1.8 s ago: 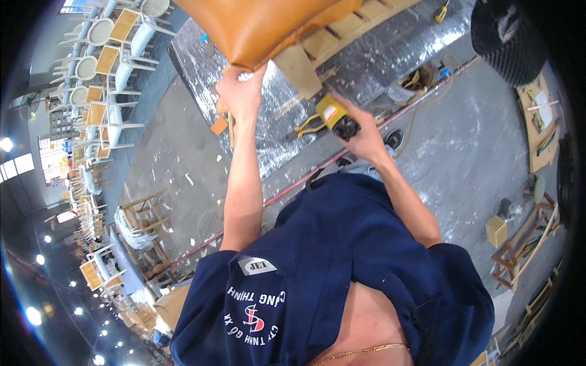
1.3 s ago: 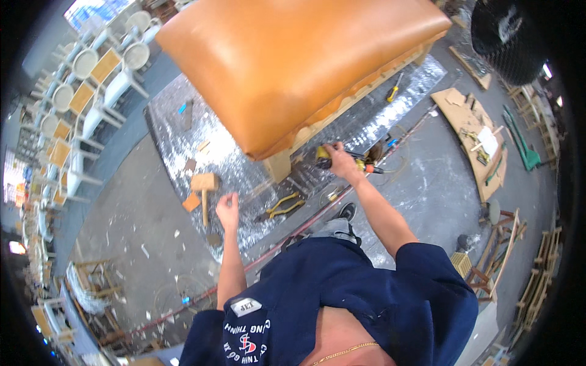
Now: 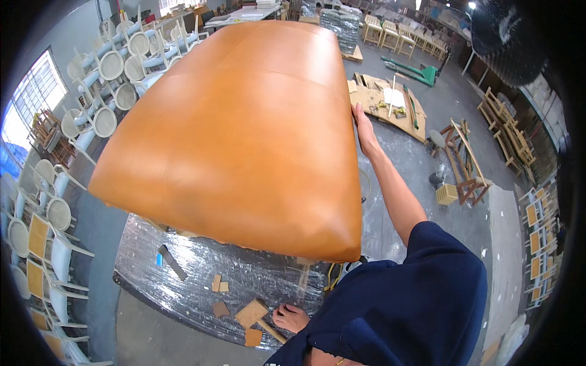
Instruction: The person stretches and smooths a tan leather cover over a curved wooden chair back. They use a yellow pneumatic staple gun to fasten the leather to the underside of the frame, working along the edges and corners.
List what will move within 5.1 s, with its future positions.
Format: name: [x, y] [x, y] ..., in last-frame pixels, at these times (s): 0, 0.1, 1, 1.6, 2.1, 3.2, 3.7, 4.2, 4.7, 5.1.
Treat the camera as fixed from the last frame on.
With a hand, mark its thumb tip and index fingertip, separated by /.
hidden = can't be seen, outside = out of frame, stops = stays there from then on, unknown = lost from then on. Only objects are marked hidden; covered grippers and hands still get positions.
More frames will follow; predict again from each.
left hand: [286, 306]/[282, 307] [285, 308]/[282, 308] [286, 311]/[281, 312] [286, 310]/[282, 310] [285, 307]/[282, 309] [288, 309]/[280, 311] [286, 310]/[284, 312] [393, 252]/[388, 254] [385, 270]/[385, 267] [389, 275]/[389, 274]
right hand: [358, 105]/[345, 105] [361, 99]/[349, 100] [370, 58]/[375, 56] [364, 25]/[373, 17] [341, 105]/[338, 113] [330, 70]/[329, 66] [166, 122]/[153, 114] [133, 172]/[113, 174] [139, 162]/[121, 164] [134, 158]/[123, 151]

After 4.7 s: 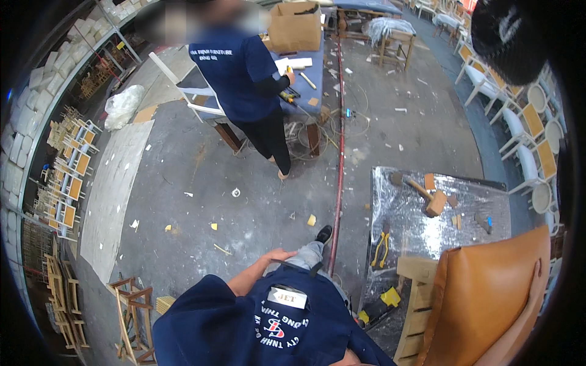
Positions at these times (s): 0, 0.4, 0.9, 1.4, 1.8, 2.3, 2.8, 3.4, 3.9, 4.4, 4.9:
left hand: [297, 253]/[288, 256] [291, 248]/[285, 248] [261, 258]/[259, 256] [266, 258]/[266, 257] [265, 245]/[264, 243] [266, 234]/[264, 231] [279, 239]/[281, 234] [210, 252]/[209, 251] [258, 250]/[252, 246] [252, 331]/[255, 328] outside/[279, 362]
right hand: [539, 262]/[543, 255] [538, 266]/[542, 266] [530, 274]/[534, 273] [530, 274]/[532, 269] [529, 255]/[532, 255] [515, 285]/[521, 287] [504, 279]/[517, 282] [284, 316]/[291, 314] [227, 360]/[230, 360] outside outside

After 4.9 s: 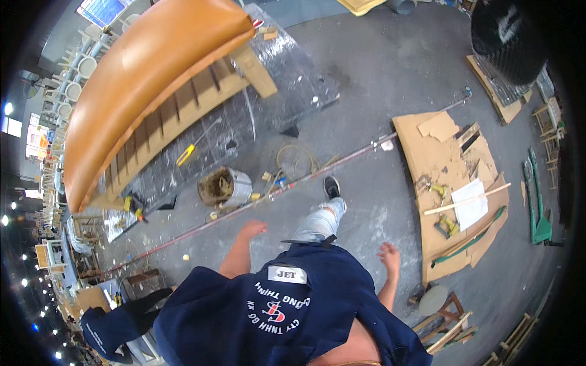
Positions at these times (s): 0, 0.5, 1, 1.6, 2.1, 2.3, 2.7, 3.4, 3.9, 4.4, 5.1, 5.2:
yellow utility knife: hidden hidden hidden [289, 53] [315, 61] [302, 92] [285, 231] [215, 295] [203, 302] [128, 295] [122, 242] [122, 242]
left hand: [267, 223]/[265, 228] [302, 122]/[305, 127] [348, 246]/[347, 249] [326, 113]/[322, 122] [316, 54]/[316, 59] [297, 86]/[304, 91] [281, 233]/[283, 224] [202, 303]/[209, 292] [193, 311]/[200, 301] [125, 296]/[133, 295] [118, 240]/[126, 246] [118, 239]/[126, 245]
right hand: [383, 245]/[383, 242] [384, 115]/[384, 113] [237, 86]/[238, 83] [298, 58]/[297, 59] [333, 71]/[334, 76] [324, 102]/[330, 107] [318, 232]/[320, 228] [205, 242]/[206, 241] [155, 258]/[157, 257] [131, 220]/[123, 213] [126, 236]/[124, 230] [126, 235]/[122, 229]

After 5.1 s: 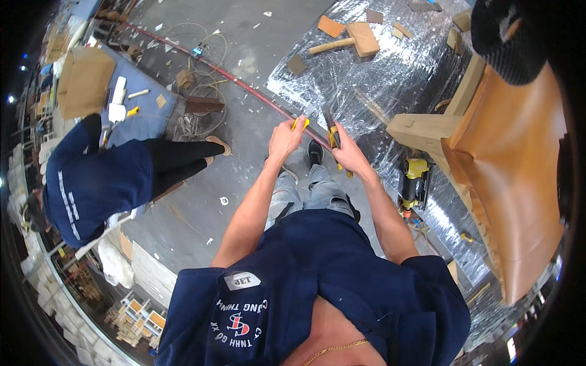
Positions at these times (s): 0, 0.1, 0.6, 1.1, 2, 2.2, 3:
yellow utility knife: [301, 124] [301, 123] [292, 117] [293, 125] [250, 158] [239, 153] [188, 128]
yellow-handled pliers: [334, 137] [331, 130] [319, 119] [334, 136] [379, 104] [378, 102] hidden
left hand: [302, 118]/[299, 134] [304, 116]/[299, 132] [293, 109]/[294, 127] [290, 112]/[296, 129] [241, 144]/[254, 151] [228, 140]/[243, 146] [181, 126]/[195, 130]
right hand: [337, 149]/[332, 122] [337, 145]/[331, 117] [330, 133]/[320, 108] [337, 145]/[326, 124] [345, 95]/[353, 95] [349, 95]/[355, 93] [157, 83]/[161, 84]

